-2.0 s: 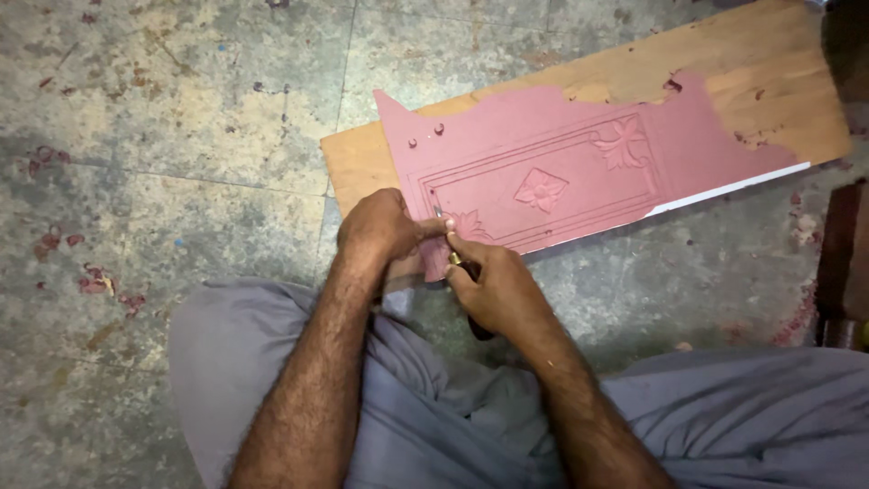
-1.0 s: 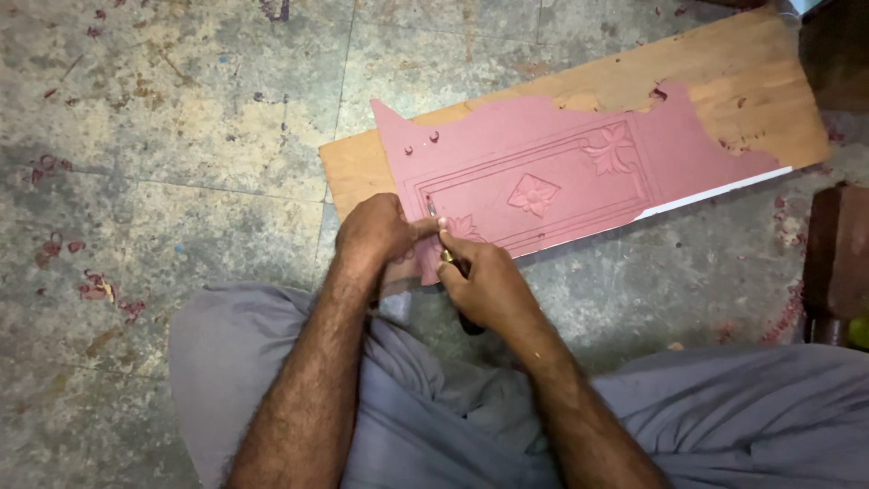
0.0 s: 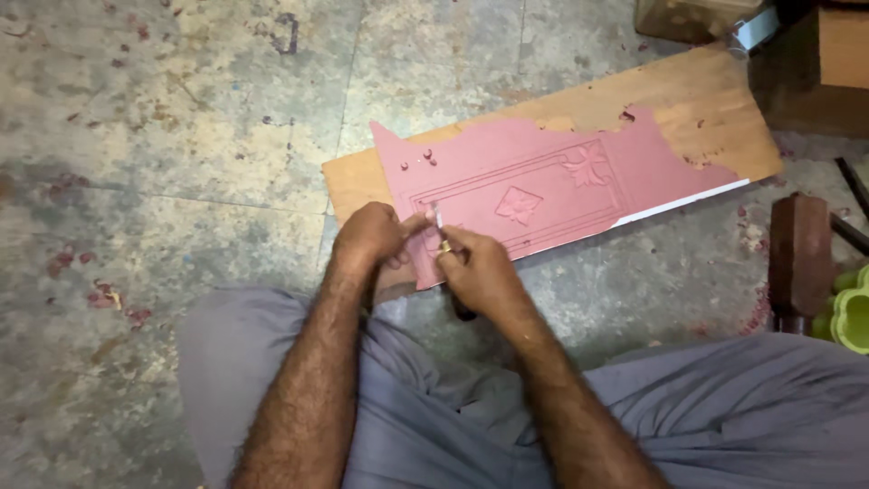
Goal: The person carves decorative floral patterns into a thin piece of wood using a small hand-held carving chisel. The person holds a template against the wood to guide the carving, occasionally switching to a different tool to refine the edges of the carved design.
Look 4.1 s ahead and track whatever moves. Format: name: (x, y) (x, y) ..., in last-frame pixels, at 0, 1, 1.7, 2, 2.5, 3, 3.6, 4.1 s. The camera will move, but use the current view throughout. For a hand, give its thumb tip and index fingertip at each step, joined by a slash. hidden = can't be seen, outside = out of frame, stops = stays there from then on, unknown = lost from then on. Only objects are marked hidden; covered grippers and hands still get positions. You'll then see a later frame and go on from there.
left hand: (434, 217)/(404, 245) (424, 230)/(392, 219) (435, 230)/(419, 238) (436, 230)/(422, 239) (428, 224)/(419, 233) stops

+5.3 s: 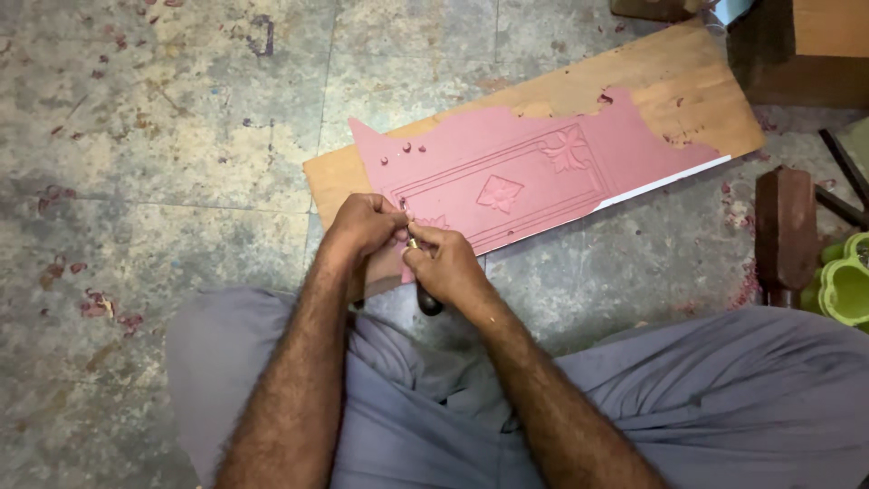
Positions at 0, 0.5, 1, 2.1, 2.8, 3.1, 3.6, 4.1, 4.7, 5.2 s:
small carving chisel with dark handle and brass ferrule: (413, 244) (390, 241) (440, 229) (428, 246) (417, 253) (415, 254) (412, 252) (413, 251) (408, 248) (397, 239)
left hand: (405, 216)/(399, 225) (404, 207)/(395, 218) (401, 198)/(398, 206) (417, 221)/(386, 180) (407, 224)/(402, 226) (409, 224)/(401, 227) (407, 224)/(398, 227) (403, 222)/(398, 226) (403, 216)/(400, 225) (398, 214)/(397, 220)
right hand: (408, 251)/(409, 224) (378, 224)/(377, 230) (428, 224)/(431, 214) (419, 252)/(428, 232) (407, 263)/(419, 234) (401, 259)/(413, 231) (401, 260)/(413, 231) (403, 259)/(412, 231) (396, 254)/(408, 228) (383, 238)/(400, 216)

